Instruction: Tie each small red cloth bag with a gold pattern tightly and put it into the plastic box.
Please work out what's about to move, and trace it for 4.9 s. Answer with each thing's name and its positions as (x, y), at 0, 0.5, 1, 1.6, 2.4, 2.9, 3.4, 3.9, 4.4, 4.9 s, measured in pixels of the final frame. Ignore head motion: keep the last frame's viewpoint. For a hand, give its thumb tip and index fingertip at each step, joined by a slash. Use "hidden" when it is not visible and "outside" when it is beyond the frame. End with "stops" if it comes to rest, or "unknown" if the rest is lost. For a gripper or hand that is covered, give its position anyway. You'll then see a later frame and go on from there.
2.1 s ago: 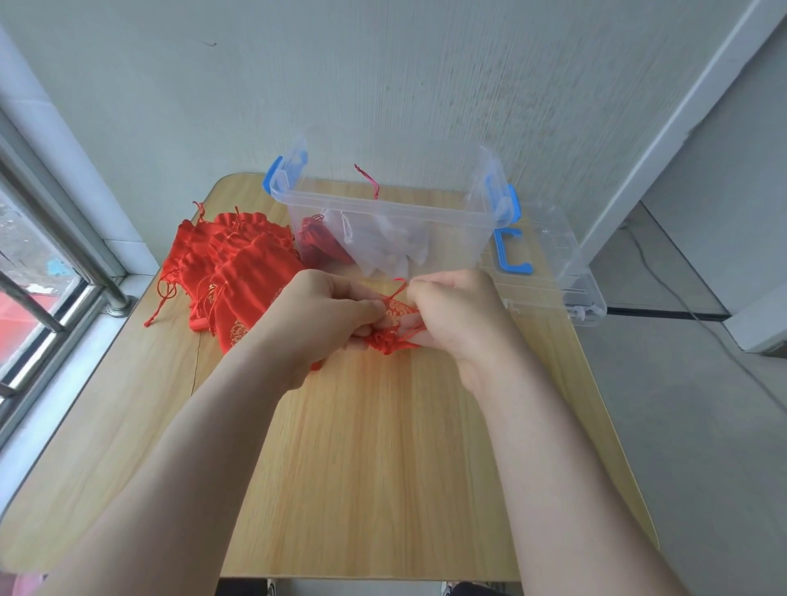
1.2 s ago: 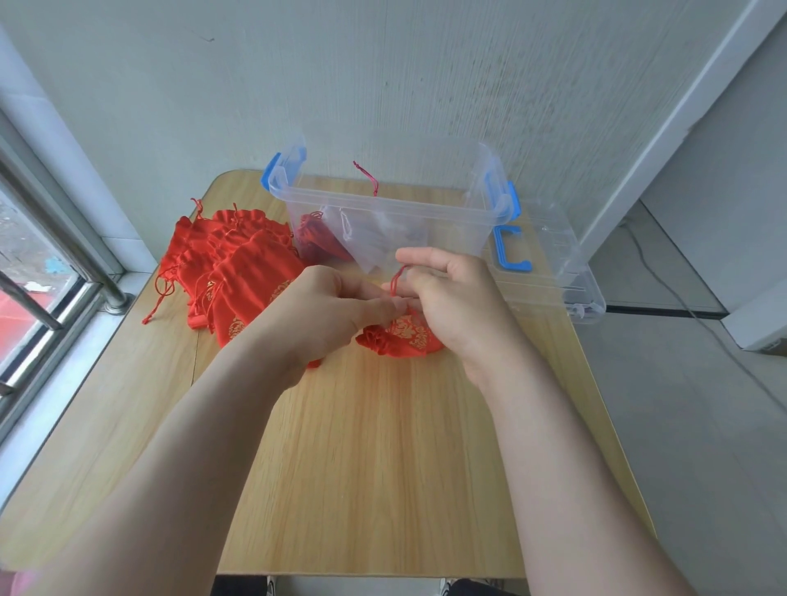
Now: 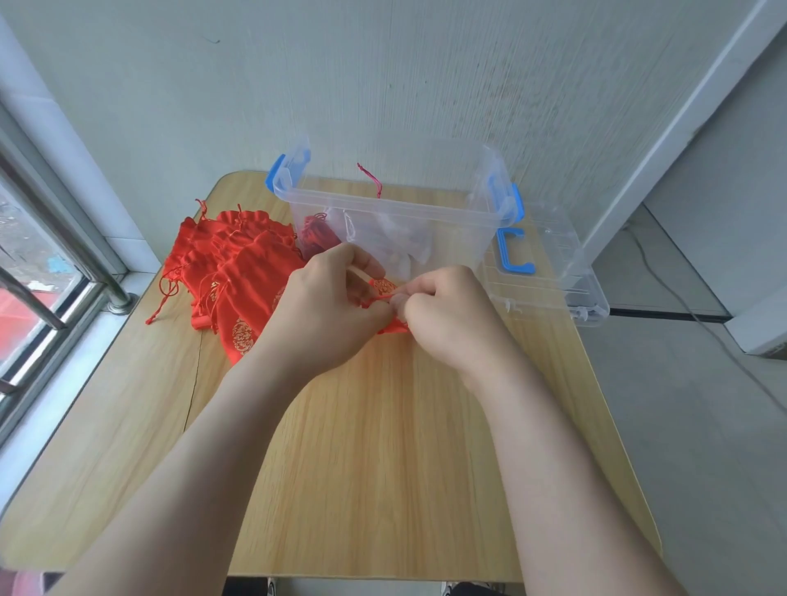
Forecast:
small red drawstring bag with gold pattern: (387, 304) (424, 284) (414, 316) (406, 311) (397, 312) (394, 310) (393, 313) (392, 319) (399, 317) (393, 325)
left hand: (392, 305)/(382, 278) (382, 316)/(389, 310) (410, 306)/(391, 298) (383, 299)/(389, 311) (380, 270)/(373, 310) (379, 285)/(362, 308) (348, 318)/(336, 338) (366, 327)/(351, 358) (398, 318)/(364, 345) (401, 274)/(370, 320)
right hand: (404, 305)/(385, 318) (406, 299)/(418, 298) (406, 290)/(412, 293) (402, 293)/(402, 316) (398, 285)/(387, 305) (414, 310)/(399, 310) (428, 341)/(417, 333) (420, 338)/(410, 329) (402, 316)/(428, 331) (398, 312)/(400, 299)

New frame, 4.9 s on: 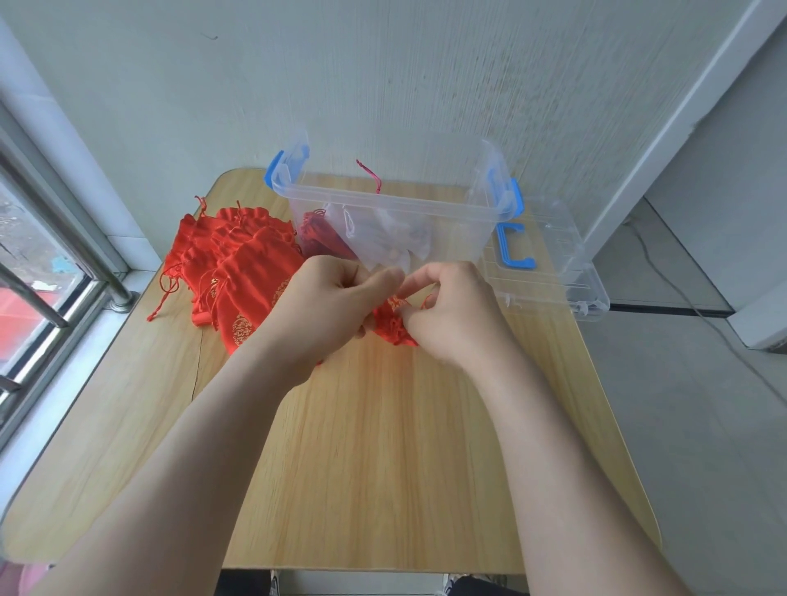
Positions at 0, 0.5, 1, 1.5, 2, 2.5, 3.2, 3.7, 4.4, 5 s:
small red drawstring bag with gold pattern: (392, 320) (387, 322) (386, 318) (392, 328) (388, 323) (390, 332) (371, 315) (372, 312) (365, 293) (385, 295)
left hand: (399, 269)/(370, 315) (382, 256)/(373, 303) (379, 263)/(378, 295) (395, 280)/(395, 296) (376, 302)/(379, 315) (393, 323)/(390, 345) (373, 294)/(378, 307) (375, 286)/(379, 302) (383, 309)/(352, 261) (385, 302)/(369, 268)
right hand: (397, 307)/(400, 294) (403, 281)/(399, 281) (374, 289)/(378, 291) (403, 279)/(404, 294) (412, 277)/(398, 271) (411, 288)/(395, 277) (380, 308)/(372, 292) (373, 305)/(374, 288) (393, 301)/(374, 304) (409, 304)/(389, 306)

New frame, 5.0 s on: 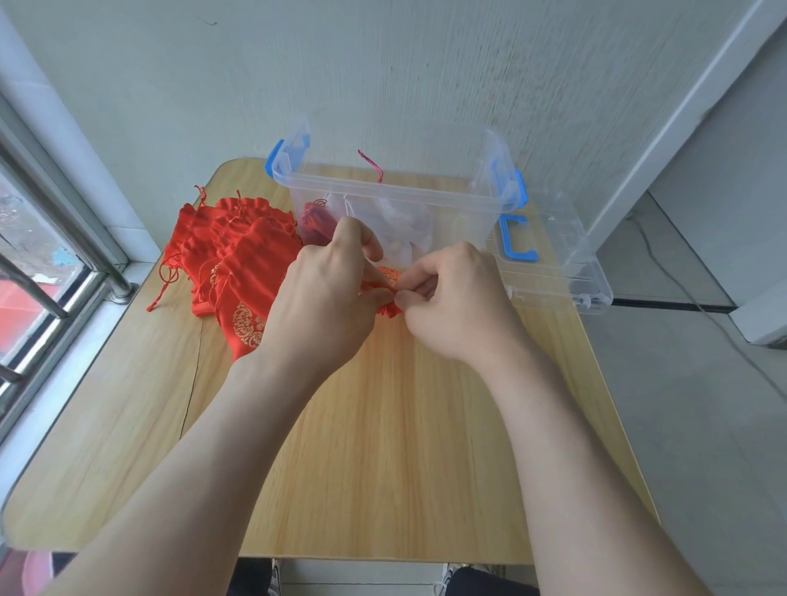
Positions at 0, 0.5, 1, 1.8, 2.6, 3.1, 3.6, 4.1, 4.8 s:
small red drawstring bag with gold pattern: (386, 285) (448, 252) (433, 315) (412, 329) (395, 352) (393, 356) (388, 289) (446, 149) (395, 233)
left hand: (386, 293)/(370, 258) (391, 288)/(369, 266) (395, 281)/(398, 278) (346, 259)/(346, 292) (332, 242)/(353, 262) (342, 235)/(369, 249) (324, 223)/(342, 221) (321, 239)/(330, 250) (321, 280)/(348, 273)
right hand: (410, 295)/(390, 297) (404, 289)/(401, 284) (407, 286)/(403, 284) (393, 288)/(394, 286) (377, 338)/(374, 292) (389, 338)/(377, 297) (401, 263)/(405, 277) (457, 155)/(460, 143) (382, 161)/(388, 186)

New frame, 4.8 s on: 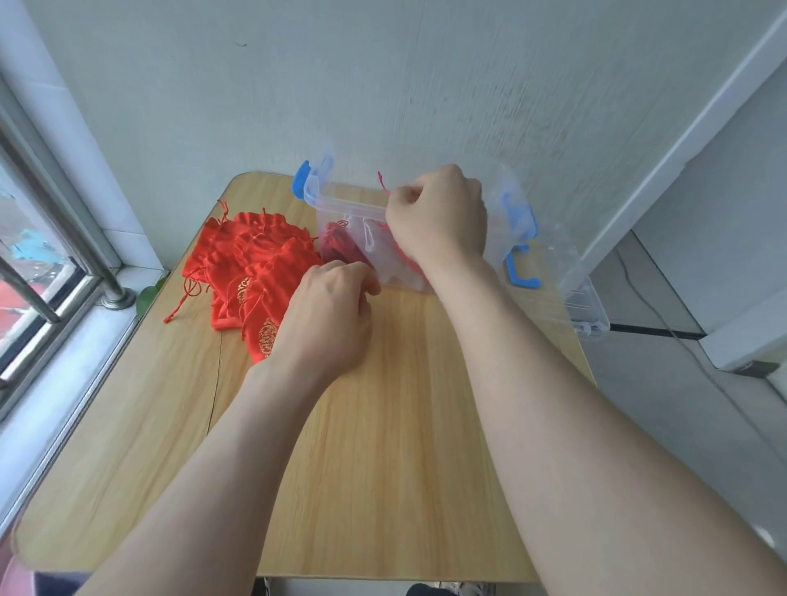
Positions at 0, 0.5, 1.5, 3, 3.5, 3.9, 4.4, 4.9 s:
small red drawstring bag with gold pattern: (411, 256) (430, 254) stops
small red drawstring bag with gold pattern: (283, 272) (316, 302) (412, 357) (435, 332) (435, 315) (424, 321) (410, 329) (421, 364)
left hand: (345, 300)/(371, 294) (323, 307)/(296, 254) (414, 329)/(432, 257) (387, 298)/(392, 311) (349, 287)/(373, 274) (340, 290)/(357, 271) (339, 296)/(341, 274) (353, 299)/(364, 282)
right hand: (410, 191)/(413, 214) (413, 292)/(390, 290) (433, 326)/(424, 295) (473, 299)/(470, 292) (488, 281)/(479, 283) (513, 287)/(486, 287) (525, 325)/(503, 322) (490, 316)/(473, 324)

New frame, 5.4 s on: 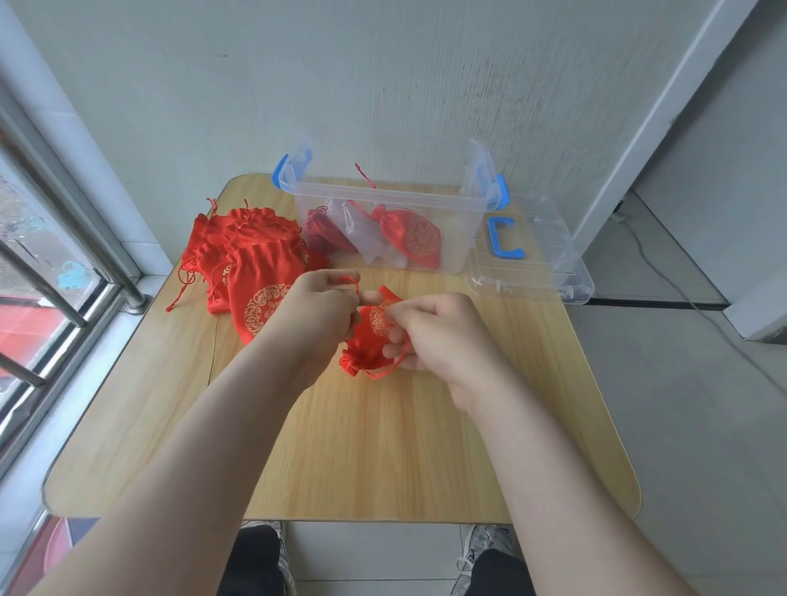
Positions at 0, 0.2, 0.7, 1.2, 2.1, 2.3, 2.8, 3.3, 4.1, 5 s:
small red drawstring bag with gold pattern: (375, 337) (385, 337) (397, 336) (403, 345) (399, 340) (396, 338) (383, 312) (395, 317) (406, 319) (407, 308)
left hand: (348, 296)/(359, 282) (368, 302)/(370, 281) (391, 316)/(402, 315) (394, 341)/(399, 351) (398, 314)/(395, 333) (400, 317)/(397, 333) (372, 327)/(379, 290) (373, 330)/(385, 319) (399, 291)/(387, 319) (344, 322)/(327, 337)
right hand: (397, 312)/(383, 322) (406, 293)/(390, 302) (415, 289)/(407, 297) (409, 279)/(421, 296) (396, 328)/(397, 306) (386, 329)/(389, 308) (406, 310)/(399, 313) (411, 306)/(404, 317) (412, 307)/(406, 316) (453, 349)/(445, 349)

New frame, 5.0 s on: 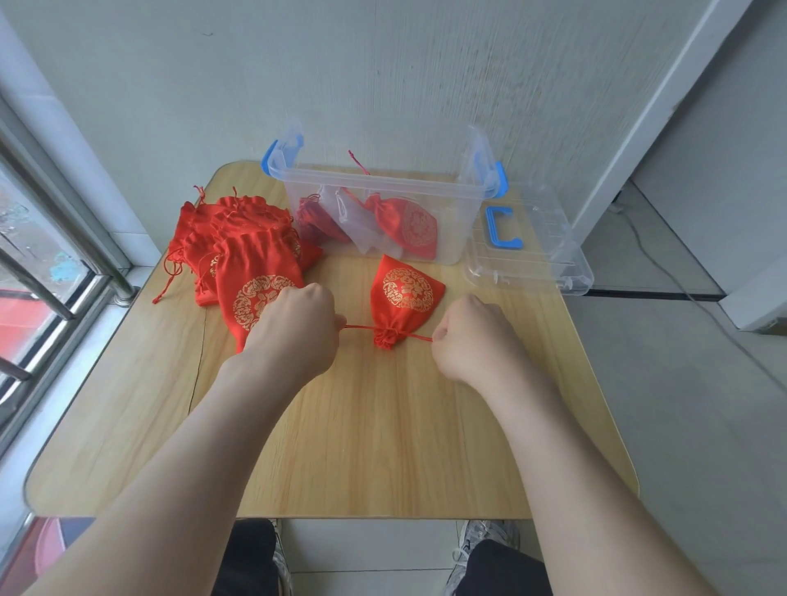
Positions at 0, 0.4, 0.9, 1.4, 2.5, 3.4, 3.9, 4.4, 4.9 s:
small red drawstring bag with gold pattern: (402, 300) (401, 300) (392, 294) (396, 303) (393, 327) (397, 316) (392, 314) (395, 316) (384, 311)
left hand: (337, 314)/(320, 329) (365, 337)/(368, 323) (358, 310)/(359, 330) (384, 300)/(361, 331) (383, 289)/(388, 321) (394, 311)/(395, 324) (379, 333)/(383, 346) (386, 323)/(388, 340) (376, 307)/(380, 326)
right hand: (449, 341)/(442, 342) (410, 345)/(406, 330) (418, 317)/(404, 316) (406, 304)/(425, 336) (395, 296)/(385, 317) (408, 297)/(405, 310) (420, 289)/(403, 288) (415, 282)/(402, 278) (397, 300)/(389, 289)

